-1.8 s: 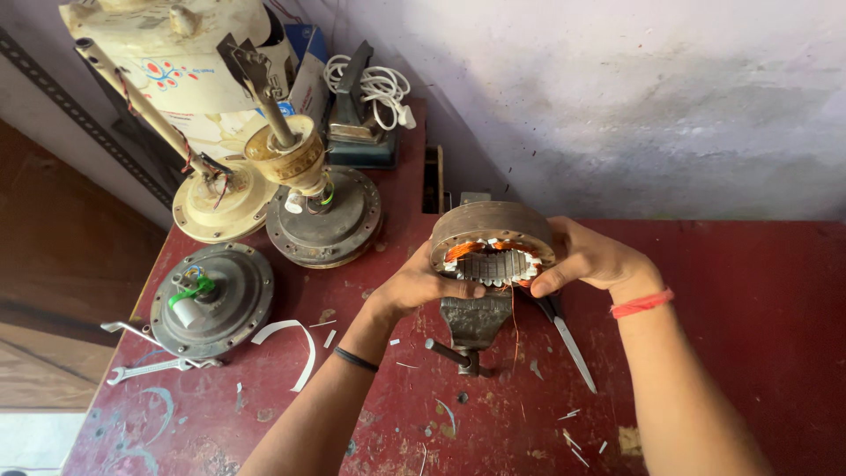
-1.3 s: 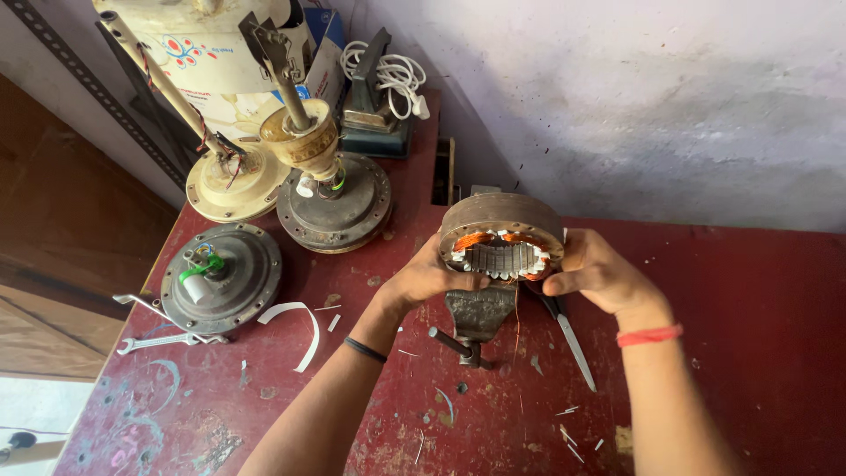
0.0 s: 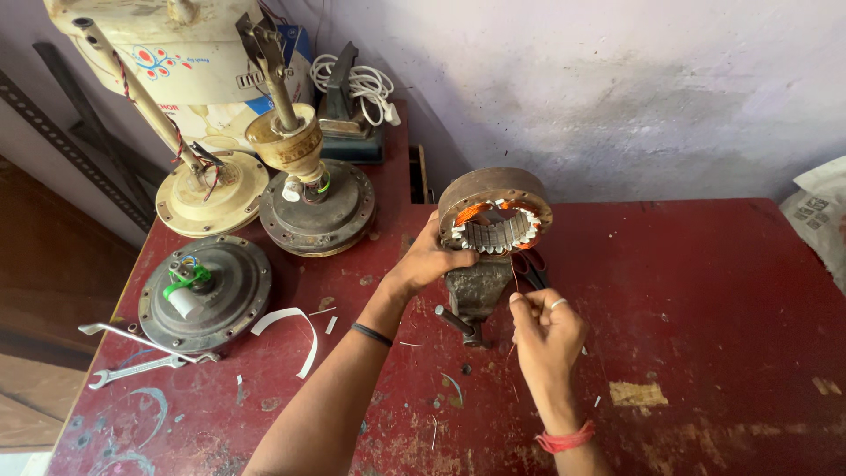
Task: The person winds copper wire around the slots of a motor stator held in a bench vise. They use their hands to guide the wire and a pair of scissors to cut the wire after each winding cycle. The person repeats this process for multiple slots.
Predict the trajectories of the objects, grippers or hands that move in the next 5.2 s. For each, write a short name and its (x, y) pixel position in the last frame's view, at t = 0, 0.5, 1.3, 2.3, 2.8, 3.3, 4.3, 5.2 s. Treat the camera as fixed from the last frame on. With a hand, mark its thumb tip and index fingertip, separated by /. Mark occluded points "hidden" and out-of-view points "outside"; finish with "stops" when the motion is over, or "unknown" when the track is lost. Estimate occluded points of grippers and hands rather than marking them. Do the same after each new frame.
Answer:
thin copper wire: (514, 280) (508, 257) (507, 256) (509, 252) (517, 258) (516, 273) (516, 296) (516, 296)
right hand: (516, 294)/(517, 303) (505, 257)/(508, 254) (503, 262)/(503, 254) (509, 257)/(510, 261) (511, 259)/(514, 273) (511, 277)/(516, 290) (507, 257)/(507, 210) (491, 275)/(511, 258)

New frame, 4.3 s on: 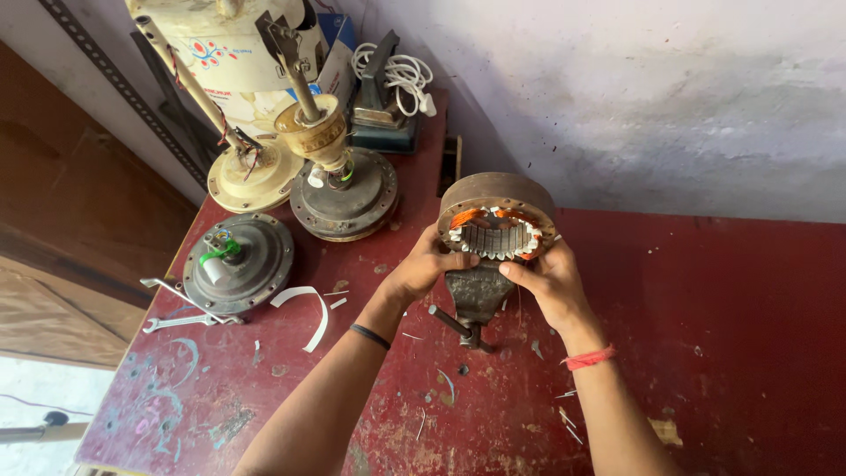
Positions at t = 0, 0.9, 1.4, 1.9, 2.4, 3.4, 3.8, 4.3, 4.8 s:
right hand: (501, 267)/(511, 217) (479, 285)/(498, 269) (458, 283)/(475, 265) (461, 268)/(471, 267) (464, 264)/(471, 271) (493, 265)/(548, 239) (497, 269)/(511, 217) (504, 276)/(510, 239) (501, 274)/(525, 248)

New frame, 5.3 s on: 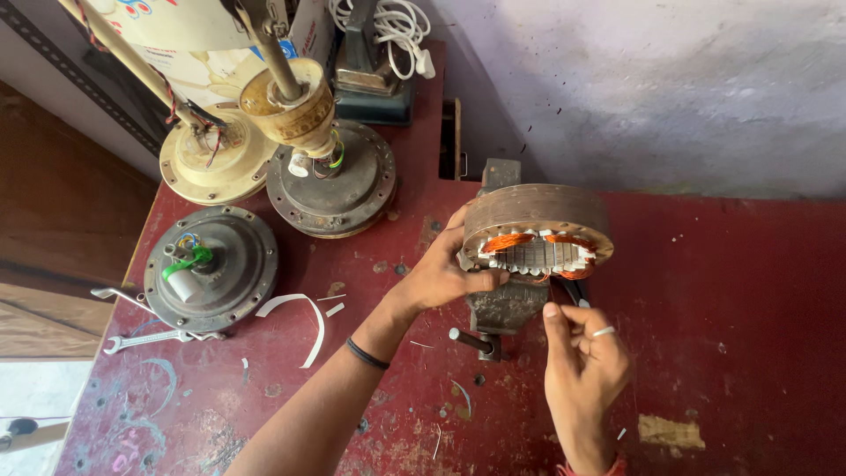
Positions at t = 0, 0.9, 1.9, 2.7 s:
thin copper wire: (549, 294) (546, 314) (547, 318) (547, 325)
left hand: (503, 282)/(511, 234) (499, 272)/(504, 209) (502, 272)/(507, 227) (482, 290)/(462, 220)
right hand: (552, 311)/(555, 318) (566, 350)/(545, 355) (552, 362)/(536, 355) (565, 350)/(619, 312)

